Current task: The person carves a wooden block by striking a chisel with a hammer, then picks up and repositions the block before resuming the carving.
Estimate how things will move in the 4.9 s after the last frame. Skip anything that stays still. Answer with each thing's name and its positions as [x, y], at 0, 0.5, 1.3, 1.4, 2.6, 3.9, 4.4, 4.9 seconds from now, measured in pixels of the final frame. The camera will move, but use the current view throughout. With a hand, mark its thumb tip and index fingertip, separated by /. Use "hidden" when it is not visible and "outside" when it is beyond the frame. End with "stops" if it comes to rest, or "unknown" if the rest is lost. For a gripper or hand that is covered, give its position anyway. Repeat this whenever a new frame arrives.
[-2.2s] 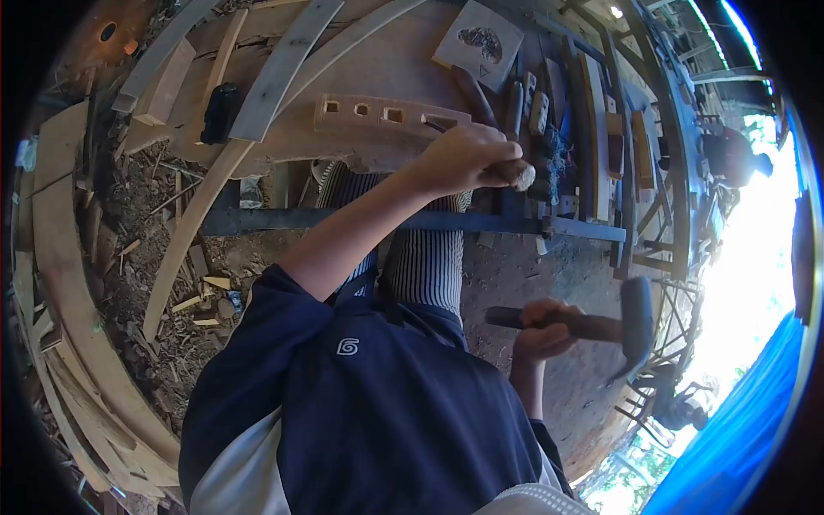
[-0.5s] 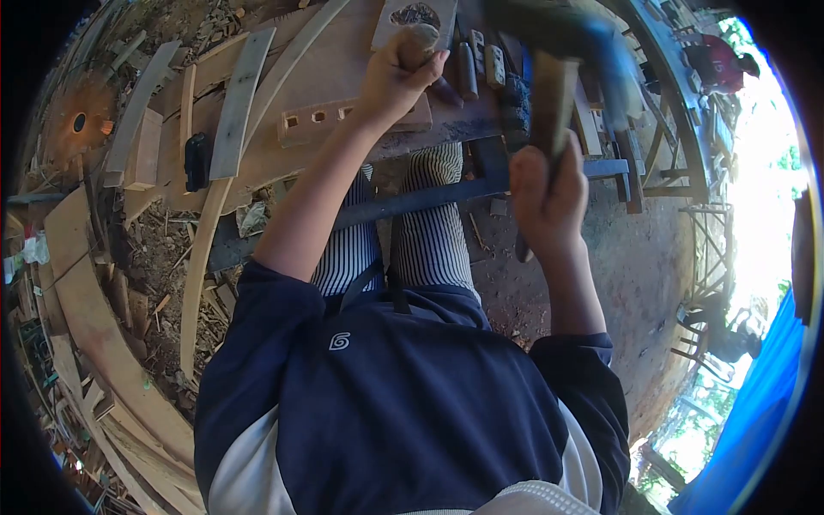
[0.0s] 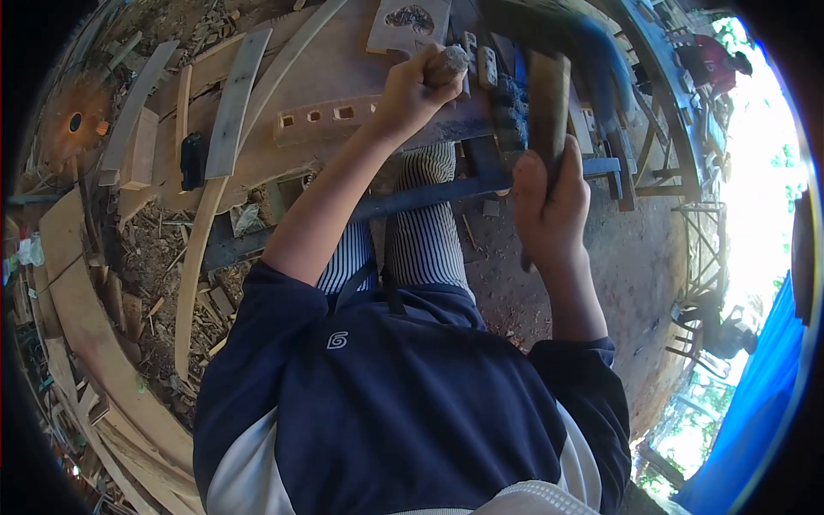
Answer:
claw hammer: [547, 109] [527, 131] [603, 202] [603, 200] [592, 201] [513, 116] [590, 117] [655, 150]
wooden-handled chisel: [438, 71] [437, 85] [393, 51] [392, 51] [409, 53] [418, 73] [427, 71] [409, 64]
left hand: [464, 80]/[452, 66] [462, 92]/[453, 77] [420, 41]/[407, 47] [421, 42]/[407, 48] [439, 51]/[424, 57] [453, 79]/[445, 64] [453, 82]/[439, 69] [445, 70]/[433, 64]
right hand: [512, 155]/[525, 144] [512, 176]/[524, 167] [583, 227]/[578, 232] [583, 223]/[577, 230] [574, 222]/[570, 227] [514, 155]/[516, 156] [552, 164]/[550, 163] [622, 175]/[606, 172]

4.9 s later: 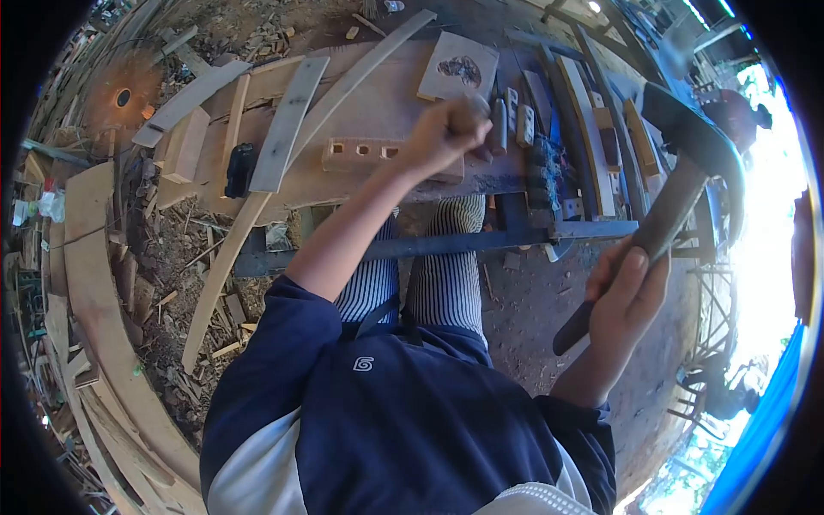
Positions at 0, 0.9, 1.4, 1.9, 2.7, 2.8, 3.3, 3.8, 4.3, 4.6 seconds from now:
claw hammer: [663, 221] [639, 290] [655, 314] [651, 322] [648, 323] [648, 321] [634, 277] [607, 243] [576, 243] [574, 243]
wooden-handled chisel: [461, 122] [578, 272] [604, 285] [604, 294] [602, 294] [603, 293] [544, 238] [512, 218] [460, 201] [450, 201]
short curved grey wooden slat: [189, 99] [189, 99] [191, 96] [194, 92] [225, 110] [227, 109] [224, 121] stops
left hand: [492, 133]/[482, 125] [319, 112]/[292, 81] [178, 135]/[147, 113] [178, 129]/[171, 110] [220, 158]/[208, 147] [224, 159]/[212, 150] [402, 187]/[385, 154] [533, 227]/[530, 203] [489, 201]/[479, 200] [480, 207]/[471, 205]
right hand: [632, 243]/[620, 240] [593, 272]/[621, 256] [635, 284]/[660, 288] [634, 292]/[654, 295] [634, 291]/[653, 294] [633, 291]/[654, 295] [569, 252]/[605, 241] [550, 249]/[577, 230] [592, 249]/[570, 242] [589, 248]/[566, 245]

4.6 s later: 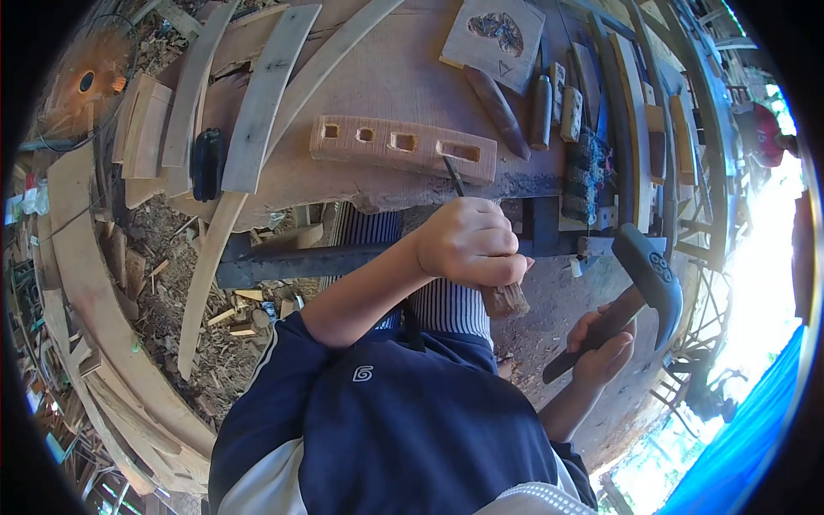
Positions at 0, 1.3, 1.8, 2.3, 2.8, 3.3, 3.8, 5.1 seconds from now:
claw hammer: [618, 315] [588, 338] [655, 420] [640, 396] [638, 391] [638, 384] [654, 482] [520, 304]
wooden-handled chisel: [485, 251] [485, 211] [487, 266] [347, 129] [368, 127] [383, 134] [433, 170] [438, 197]
left hand: [524, 264]/[515, 265] [519, 223]/[510, 206] [527, 295]/[519, 278] [390, 111]/[380, 126] [413, 115]/[405, 126] [427, 122]/[414, 140] [473, 173]/[465, 161] [479, 208]/[464, 195]
right hand: [635, 339]/[606, 305] [562, 369]/[568, 343] [648, 450]/[636, 387] [640, 425]/[621, 368] [642, 418]/[618, 365] [637, 416]/[613, 356] [626, 486]/[628, 410] [491, 325]/[516, 299]

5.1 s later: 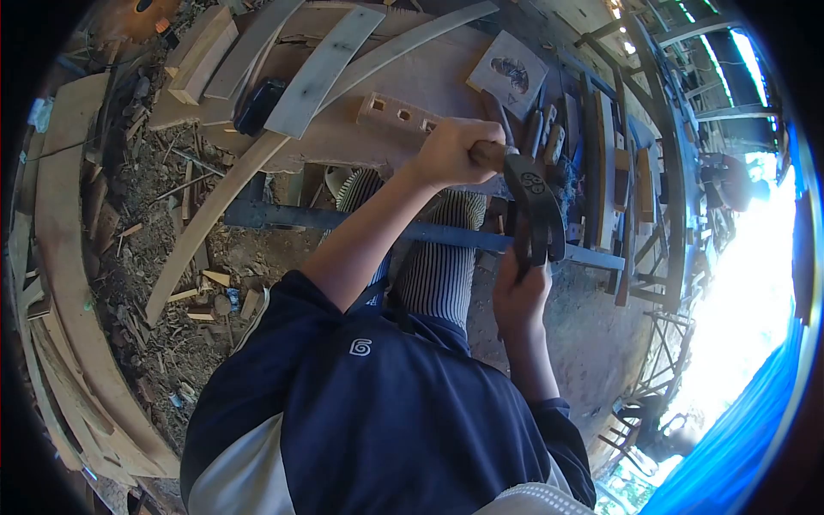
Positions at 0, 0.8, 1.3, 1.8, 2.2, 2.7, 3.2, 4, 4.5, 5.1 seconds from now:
claw hammer: [528, 232] [590, 337] [611, 322] [602, 310] [600, 317] [596, 320] [594, 316] [589, 307] [590, 310] [615, 298]
wooden-handled chisel: [476, 151] [474, 176] [392, 75] [423, 96] [418, 106] [427, 97] [407, 118] [447, 94] [457, 97] [502, 134]
wooden block with four mortise holes: [418, 125] [418, 125] [418, 125] [439, 130] [443, 131] [443, 131] [447, 134] [439, 128] stops
left hand: [503, 162]/[495, 151] [493, 191]/[495, 176] [426, 46]/[422, 65] [431, 124]/[427, 97] [432, 125]/[437, 116] [446, 115]/[440, 100] [426, 142]/[409, 112] [480, 81]/[472, 99] [488, 89]/[480, 102] [531, 130]/[516, 129]
right hand: [506, 247]/[524, 230] [560, 330]/[565, 294] [610, 326]/[592, 310] [599, 313]/[583, 305] [598, 317]/[584, 311] [591, 320]/[578, 315] [590, 317]/[578, 313] [587, 307]/[574, 303] [588, 310]/[576, 306] [612, 298]/[590, 289]

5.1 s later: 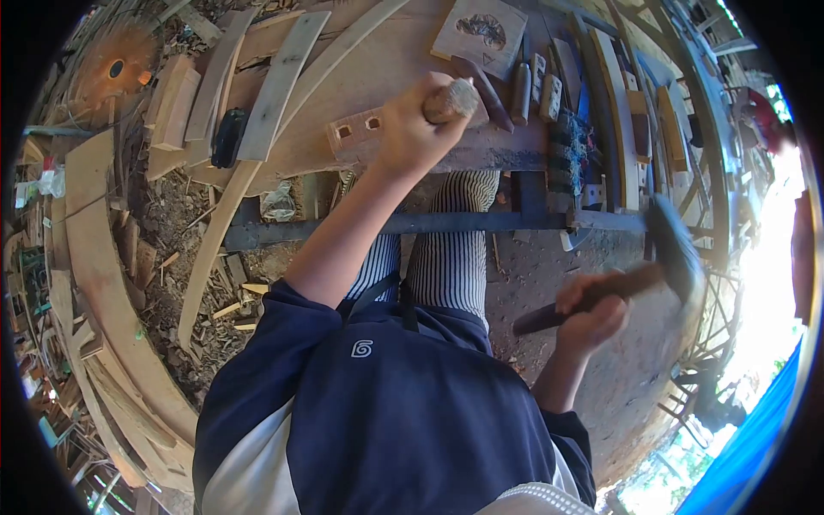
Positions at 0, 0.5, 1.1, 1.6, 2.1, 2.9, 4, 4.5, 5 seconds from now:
claw hammer: [624, 286] [592, 227] [625, 289] [625, 298] [624, 296] [619, 274] [611, 261] [607, 256] [604, 256]
wooden-handled chisel: [438, 107] [445, 132] [452, 175] [361, 75] [376, 72] [473, 153] [444, 154] [438, 152] [436, 151]
wooden block with four mortise holes: [384, 126] [384, 126] [384, 126] [384, 126] [401, 104] [387, 106] stops
left hand: [472, 91]/[454, 95] [483, 119]/[460, 117] [481, 184]/[480, 185] [395, 82]/[362, 67] [391, 103]/[378, 86] [507, 170]/[507, 155] [488, 166]/[479, 154] [480, 164]/[469, 153] [480, 163]/[464, 152]
right hand: [618, 288]/[595, 274] [556, 242]/[552, 237] [617, 298]/[603, 280] [625, 300]/[608, 290] [619, 298]/[603, 293] [620, 278]/[602, 276] [606, 264]/[591, 267] [600, 262]/[587, 265] [599, 261]/[584, 264]

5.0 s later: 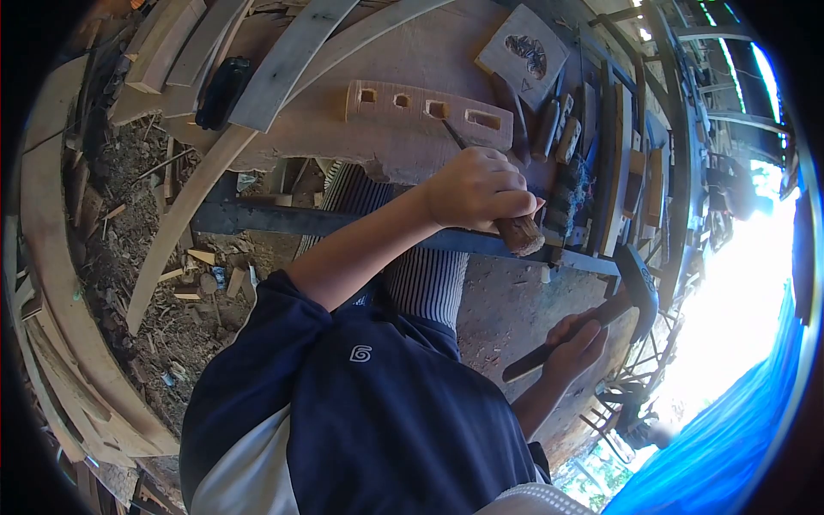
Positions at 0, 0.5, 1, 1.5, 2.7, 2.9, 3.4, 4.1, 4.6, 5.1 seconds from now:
claw hammer: [603, 314] [605, 348] [559, 283] [628, 389] [572, 408] [562, 419] [548, 437] [552, 416] [531, 350] [462, 309]
wooden-handled chisel: [494, 191] [512, 180] [505, 171] [510, 221] [372, 115] [362, 125] [668, 119] [363, 155] [332, 204] [261, 228]
wooden block with four mortise holes: [431, 112] [431, 112] [431, 112] [431, 112] [450, 140] [457, 148] [701, 273] [485, 170] [444, 167] [436, 167]
left hand: [532, 215]/[529, 206] [540, 202]/[545, 184] [532, 187]/[532, 172] [537, 246]/[540, 244] [383, 153]/[379, 92] [377, 166]/[373, 108] [697, 233]/[722, 90] [427, 158]/[402, 130] [367, 178]/[353, 164] [239, 172]/[245, 197]
right hand: [600, 319]/[581, 315] [582, 346]/[563, 319] [543, 295]/[540, 297] [618, 401]/[611, 362] [569, 409]/[559, 401] [559, 420]/[548, 415] [545, 439]/[534, 432] [552, 418]/[539, 413] [522, 349]/[524, 352] [466, 319]/[466, 303]

